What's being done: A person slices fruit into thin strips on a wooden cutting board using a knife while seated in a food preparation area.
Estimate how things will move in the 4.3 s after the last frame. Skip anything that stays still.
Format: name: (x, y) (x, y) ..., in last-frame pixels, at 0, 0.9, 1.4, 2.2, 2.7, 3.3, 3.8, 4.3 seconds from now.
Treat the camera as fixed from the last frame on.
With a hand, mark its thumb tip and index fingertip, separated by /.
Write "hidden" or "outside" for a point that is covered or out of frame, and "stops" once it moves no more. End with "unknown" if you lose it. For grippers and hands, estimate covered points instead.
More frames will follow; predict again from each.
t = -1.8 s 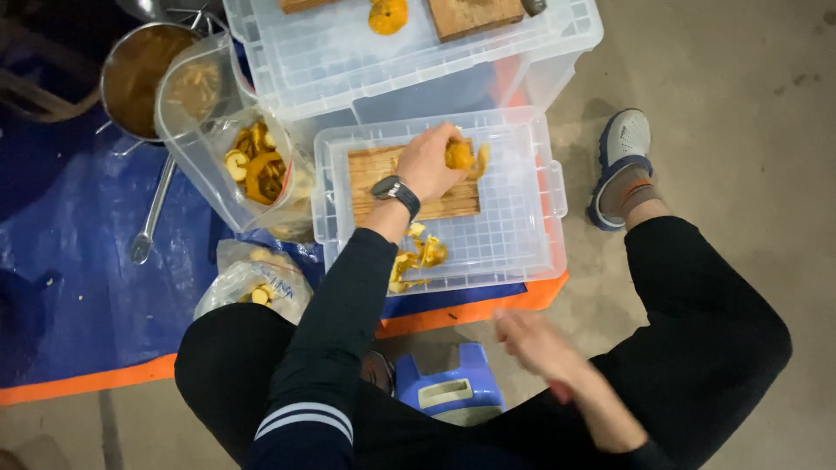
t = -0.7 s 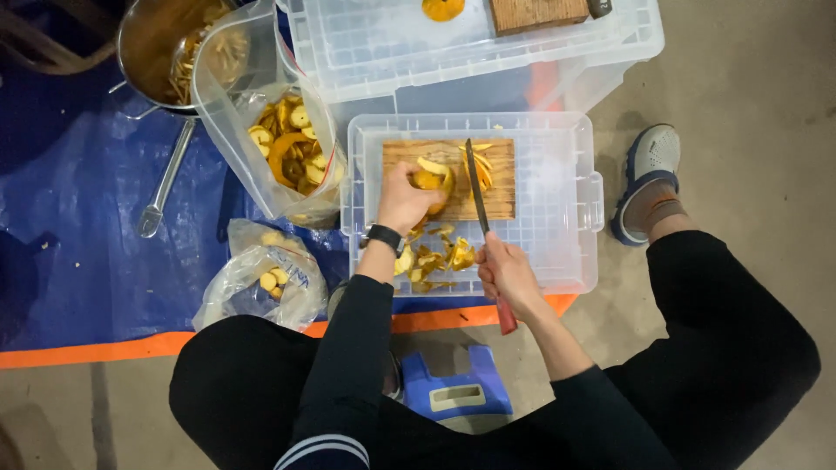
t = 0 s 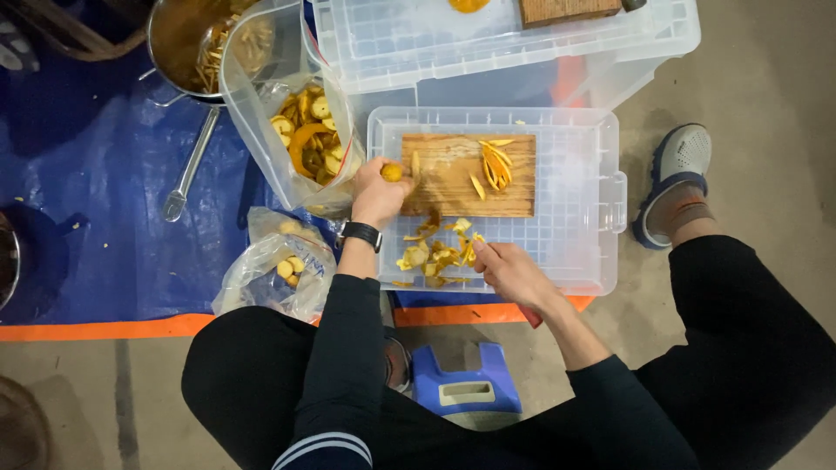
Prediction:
knife with red handle: (481, 248) (502, 253) (484, 250) (475, 253) (476, 256) (458, 264) (476, 264) (469, 262)
orange peel with a round end: (396, 175) (426, 189) (401, 192) (408, 186) (409, 175) (392, 181) (401, 179) (412, 191)
left hand: (410, 185)/(402, 171) (431, 190)/(427, 179) (412, 193)/(395, 183) (421, 198)/(405, 180) (422, 188)/(406, 168) (415, 187)/(393, 173) (432, 171)/(390, 171) (421, 209)/(408, 176)
right hand: (479, 241)/(480, 274) (508, 254)/(503, 283) (489, 252)/(484, 284) (478, 261)/(475, 289) (483, 265)/(480, 296) (466, 274)/(463, 305) (483, 273)/(476, 304) (477, 270)/(473, 303)

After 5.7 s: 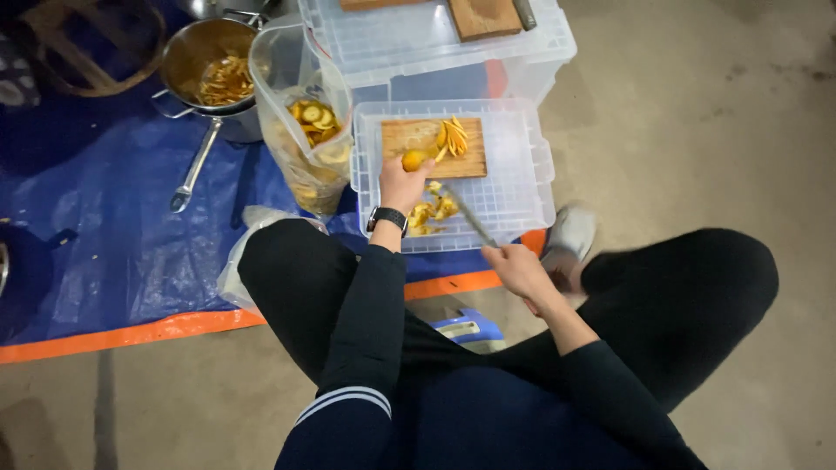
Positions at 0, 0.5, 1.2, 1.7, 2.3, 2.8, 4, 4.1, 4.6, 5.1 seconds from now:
knife with red handle: (486, 238) (462, 145) (433, 124) (441, 201) (423, 211) (437, 194) (415, 202) (413, 201) (428, 200) (519, 157)
orange peel with a round end: (414, 161) (408, 177) (388, 152) (383, 163) (383, 158) (398, 163) (397, 168) (398, 167) (403, 171) (395, 149)
left hand: (437, 163)/(423, 162) (421, 180)/(412, 168) (399, 152)/(382, 152) (391, 165)/(376, 161) (390, 160)/(377, 149) (389, 152)/(388, 152) (381, 174)/(376, 171) (382, 173)/(378, 171) (374, 170)/(371, 171) (402, 157)/(393, 136)
right hand: (481, 249)/(493, 269) (438, 168)/(451, 171) (430, 156)/(438, 156) (444, 197)/(440, 222) (427, 213)/(426, 236) (443, 197)/(437, 221) (417, 205)/(420, 231) (415, 203)/(418, 230) (431, 201)/(434, 228) (521, 163)/(514, 183)

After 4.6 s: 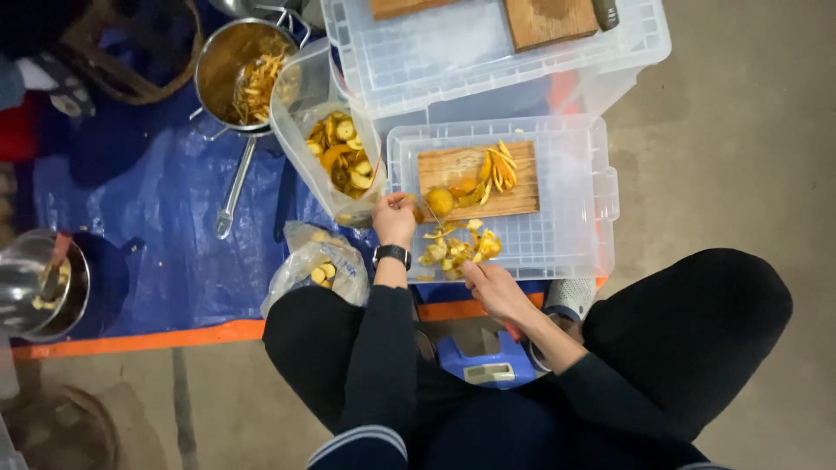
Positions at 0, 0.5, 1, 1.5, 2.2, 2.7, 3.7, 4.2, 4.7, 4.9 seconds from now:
knife with red handle: (462, 260) (573, 217) (545, 239) (539, 239) (525, 250) (531, 253) (513, 257) (511, 246) stops
orange peel with a round end: (440, 201) (430, 181) (428, 167) stops
left hand: (408, 202)/(405, 200) (438, 191)/(429, 168) (482, 177)/(474, 165) (469, 190)/(457, 180) (482, 171)/(474, 163) (478, 189)/(468, 180) (469, 203)/(462, 202) (477, 194)/(470, 198) stops
right hand: (465, 263)/(468, 290) (575, 225)/(564, 248) (546, 240)/(539, 264) (542, 241)/(535, 266) (531, 255)/(527, 279) (534, 256)/(530, 282) (515, 257)/(511, 282) (516, 248)/(510, 271) stops

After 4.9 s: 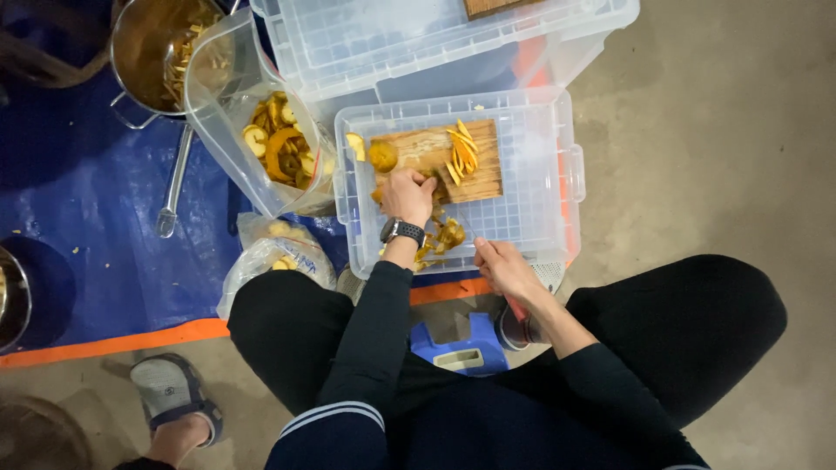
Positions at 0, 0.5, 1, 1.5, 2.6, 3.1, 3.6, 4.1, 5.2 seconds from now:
left hand: (433, 183)/(428, 186) (431, 183)/(428, 185) (428, 180)/(424, 182) (423, 180)/(421, 180) (381, 180)/(383, 172) (395, 199)/(383, 192) (405, 189)/(392, 188) (374, 158)/(362, 149) (417, 177)/(409, 167)

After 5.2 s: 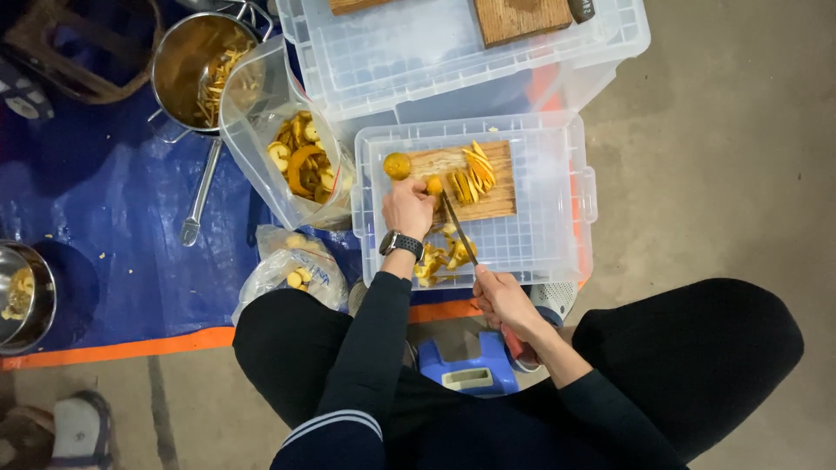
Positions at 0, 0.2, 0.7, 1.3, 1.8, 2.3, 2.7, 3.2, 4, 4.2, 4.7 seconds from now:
knife with red handle: (475, 264) (476, 264) (463, 258) (461, 259) (457, 253) (456, 252) (463, 261) (491, 251) (475, 254) (463, 260) (448, 245)
orange peel with a round end: (397, 166) (397, 166) (397, 166) (397, 166) (397, 166) (397, 166) (397, 166) (397, 166) (407, 190) (417, 198) (421, 199)
left hand: (430, 197)/(423, 187) (433, 192)/(426, 190) (430, 193)/(425, 190) (427, 195)/(426, 192) (428, 194)/(428, 192) (427, 197)/(429, 196) (425, 196)/(430, 196) (435, 192)/(434, 187) (408, 200)/(405, 185) (415, 205)/(419, 198) (415, 205)/(417, 200)
right hand: (480, 266)/(474, 295) (481, 264)/(475, 294) (466, 264)/(463, 291) (461, 258)/(462, 289) (460, 256)/(459, 286) (457, 253)/(459, 285) (464, 269)/(464, 301) (489, 246)/(483, 276) (475, 257)/(473, 285) (467, 257)/(465, 288) (449, 250)/(453, 277)

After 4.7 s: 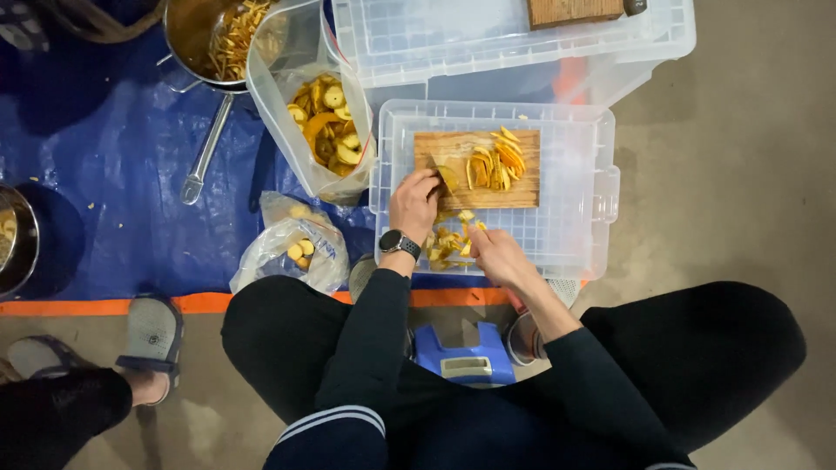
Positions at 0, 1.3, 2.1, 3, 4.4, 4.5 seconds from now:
knife with red handle: (472, 228) (506, 270) (489, 253) (483, 256) (493, 247) (520, 248)
left hand: (437, 185)/(439, 180) (446, 180)/(432, 170) (449, 182)/(445, 184) (445, 182)/(444, 185) (448, 183)/(443, 185) (456, 185)/(446, 186)
right hand: (473, 234)/(474, 261) (510, 272)/(506, 302) (489, 252)/(483, 281) (486, 258)/(483, 288) (497, 252)/(491, 279) (515, 241)/(508, 269)

